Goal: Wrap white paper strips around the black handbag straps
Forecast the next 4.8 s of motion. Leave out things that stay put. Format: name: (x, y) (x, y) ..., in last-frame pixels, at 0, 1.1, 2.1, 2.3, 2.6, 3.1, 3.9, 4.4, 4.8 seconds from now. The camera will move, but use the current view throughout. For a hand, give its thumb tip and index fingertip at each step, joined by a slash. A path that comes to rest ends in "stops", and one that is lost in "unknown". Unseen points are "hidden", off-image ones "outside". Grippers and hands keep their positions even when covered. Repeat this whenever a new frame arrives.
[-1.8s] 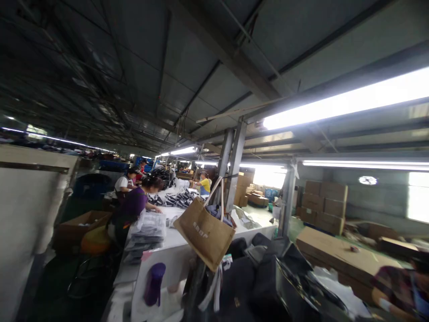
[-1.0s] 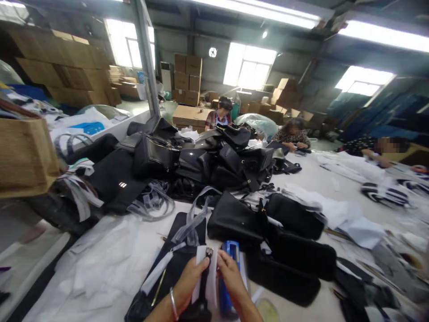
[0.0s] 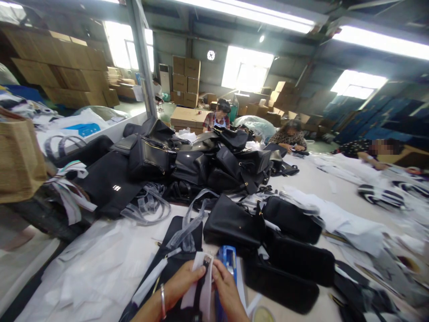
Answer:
white paper strip: (202, 282) (203, 282) (202, 283) (206, 278) (208, 270) (208, 281) (214, 273) (218, 274) (219, 280)
left hand: (208, 267)/(214, 268) (210, 268)/(218, 268) (209, 275)/(218, 281) (214, 276)/(221, 275) (214, 271)/(217, 273) (217, 274)/(219, 283) (216, 275)/(217, 277) (214, 282)/(222, 279) (220, 290)/(224, 278)
right hand: (214, 266)/(206, 260) (216, 269)/(210, 262) (210, 270)/(213, 269) (211, 265)/(215, 269) (211, 264)/(216, 271) (214, 273)/(216, 274) (218, 266)/(220, 272) (224, 273)/(222, 274) (226, 269)/(223, 276)

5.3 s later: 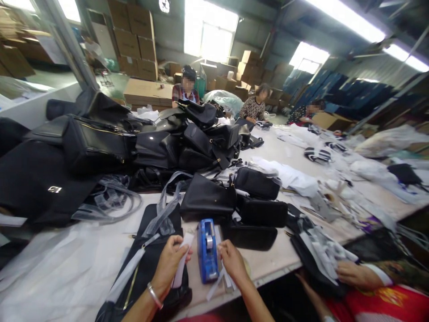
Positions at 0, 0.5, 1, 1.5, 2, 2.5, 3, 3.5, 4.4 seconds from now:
white paper strip: (183, 257) (183, 258) (183, 257) (186, 260) (178, 264) (174, 267) (186, 254) (175, 264) (176, 262)
left hand: (190, 244)/(184, 242) (189, 244)/(184, 243) (190, 243)/(185, 243) (196, 247)/(189, 245) (187, 250)/(189, 250) (185, 251)/(188, 251) (194, 252)/(188, 252) (175, 249)/(181, 248) (182, 260)/(187, 257)
right hand: (217, 246)/(217, 250) (216, 267)/(218, 277) (218, 281)/(220, 291) (201, 248)/(195, 253) (195, 246)/(193, 238) (196, 251)/(186, 240) (188, 241)/(188, 244) (188, 258)/(189, 260) (179, 270)/(180, 271)

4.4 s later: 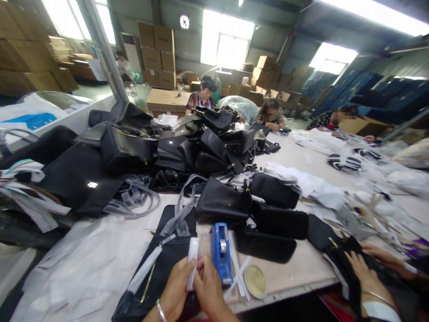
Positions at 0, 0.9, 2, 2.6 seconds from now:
white paper strip: (192, 260) (195, 260) (198, 259) (202, 259)
left hand: (199, 259)/(203, 257) (202, 257)/(200, 263) (203, 258)/(202, 266) (208, 264)/(207, 267)
right hand: (195, 269)/(195, 270) (232, 279)/(232, 288) (227, 294)/(229, 297) (208, 265)/(203, 268)

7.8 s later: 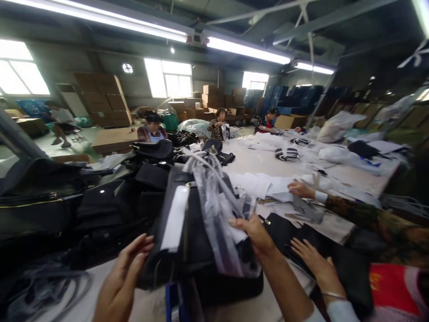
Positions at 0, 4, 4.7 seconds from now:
black handbag with gold zipper and plastic-wrapped handles: (200, 228) (222, 212) (222, 212)
thin black handbag strap: hidden (125, 277) (109, 261)
right hand: (227, 223)/(224, 211) (129, 276)/(132, 275) (108, 277)/(112, 261)

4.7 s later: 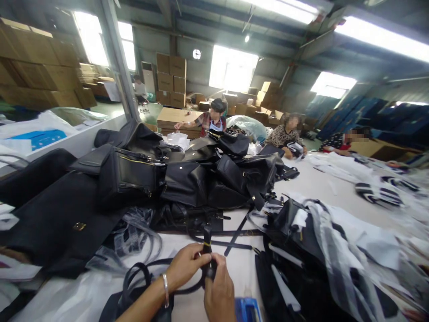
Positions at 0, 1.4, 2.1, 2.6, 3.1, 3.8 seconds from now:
thin black handbag strap: (208, 254) (198, 258) (206, 264) (206, 261) (200, 289) (194, 281)
small yellow rubber band: (207, 245) (199, 254) (187, 253) (179, 253) (179, 253) hidden
left hand: (209, 256)/(208, 260) (210, 256)/(206, 264) (204, 272)/(196, 279) (188, 302)/(193, 292) (184, 291)/(189, 282) (178, 250)/(181, 254)
right hand: (210, 273)/(212, 257) (209, 272)/(206, 278) (223, 256)/(223, 257) (221, 254)/(220, 256) (251, 238)/(249, 235) (225, 253)/(225, 260)

